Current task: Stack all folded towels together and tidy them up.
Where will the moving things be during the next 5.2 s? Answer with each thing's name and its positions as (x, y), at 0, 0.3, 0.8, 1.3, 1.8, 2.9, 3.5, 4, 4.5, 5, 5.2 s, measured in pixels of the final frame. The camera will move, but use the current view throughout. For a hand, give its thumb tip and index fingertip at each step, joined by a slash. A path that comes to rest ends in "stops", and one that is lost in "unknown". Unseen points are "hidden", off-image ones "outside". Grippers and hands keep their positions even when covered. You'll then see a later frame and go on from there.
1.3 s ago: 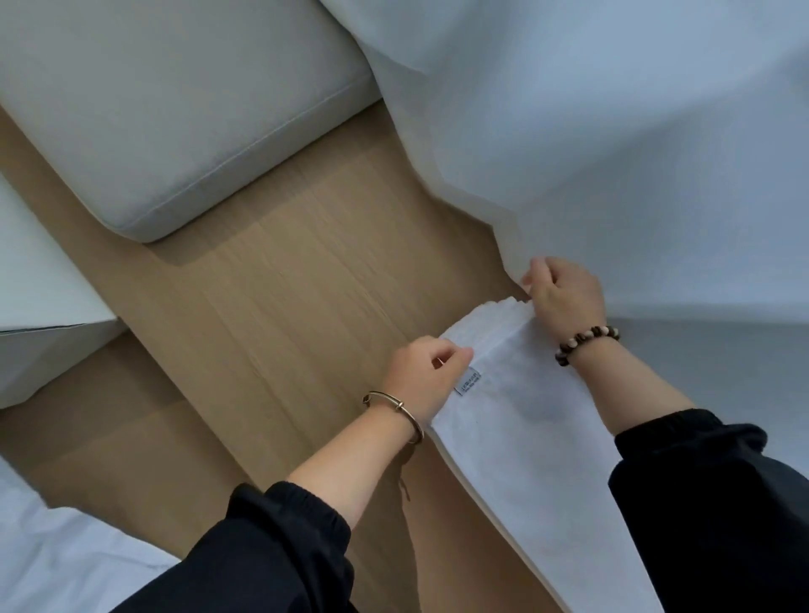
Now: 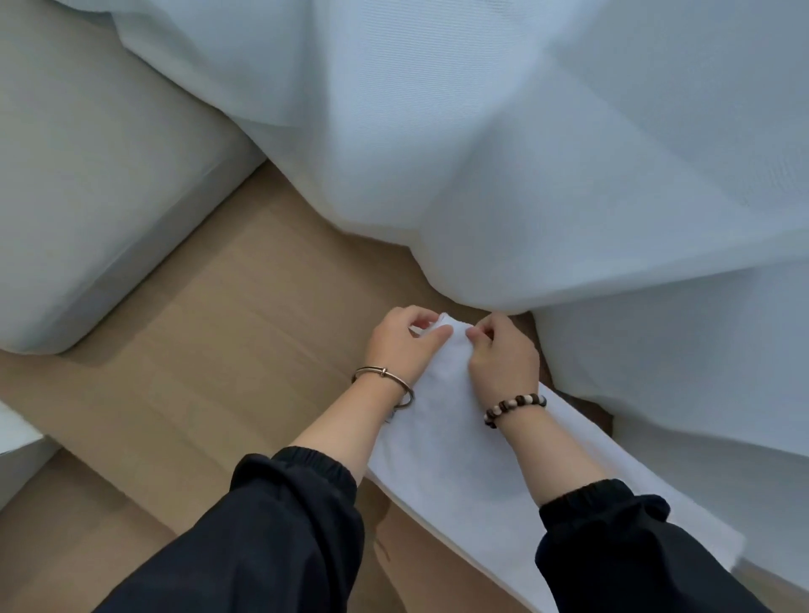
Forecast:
left hand: (447, 323)/(443, 320) (446, 326)/(451, 314) (446, 315)/(443, 321) (457, 311)/(432, 330) (459, 324)/(448, 344) (502, 402)/(503, 345) (521, 434)/(530, 379) (447, 533)/(459, 555) (422, 499)/(423, 528) (405, 488)/(410, 507) (408, 493)/(410, 509)
right hand: (475, 327)/(477, 339) (469, 326)/(471, 336) (478, 335)/(507, 369) (481, 338)/(500, 366) (472, 356)/(498, 380) (650, 436)/(648, 457) (663, 515)/(699, 492) outside outside outside outside

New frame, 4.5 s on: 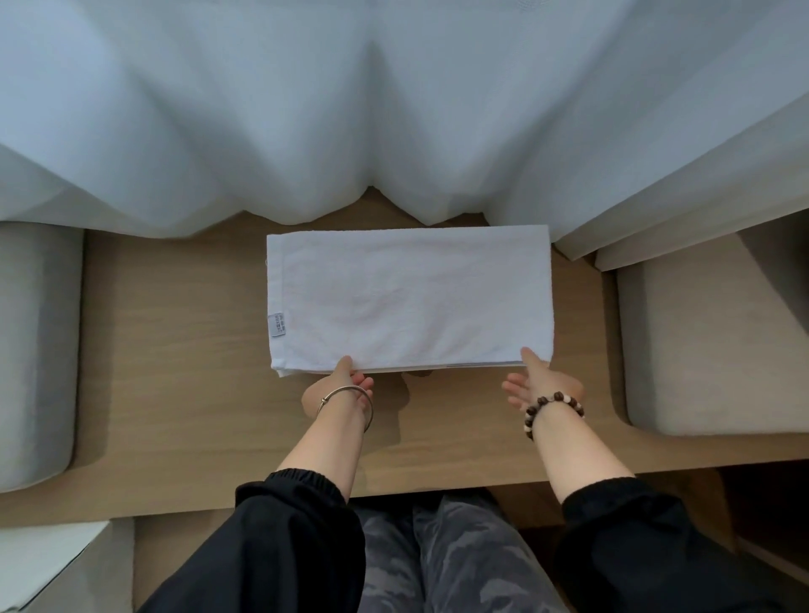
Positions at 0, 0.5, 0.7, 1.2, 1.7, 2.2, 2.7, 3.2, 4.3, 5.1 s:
left hand: (348, 359)/(356, 373) (333, 362)/(338, 368) (339, 363)/(340, 369) (350, 360)/(346, 359) (350, 377)/(347, 371) (301, 358)/(302, 367) (299, 366)/(286, 371) (391, 274)/(383, 235) (343, 297)/(326, 253) (254, 341)/(263, 328)
right hand: (521, 350)/(519, 374) (502, 355)/(498, 367) (496, 356)/(494, 368) (486, 357)/(484, 357) (503, 357)/(502, 356) (537, 348)/(528, 360) (543, 348)/(531, 362) (423, 268)/(433, 230) (394, 276)/(401, 234) (311, 300)/(310, 257)

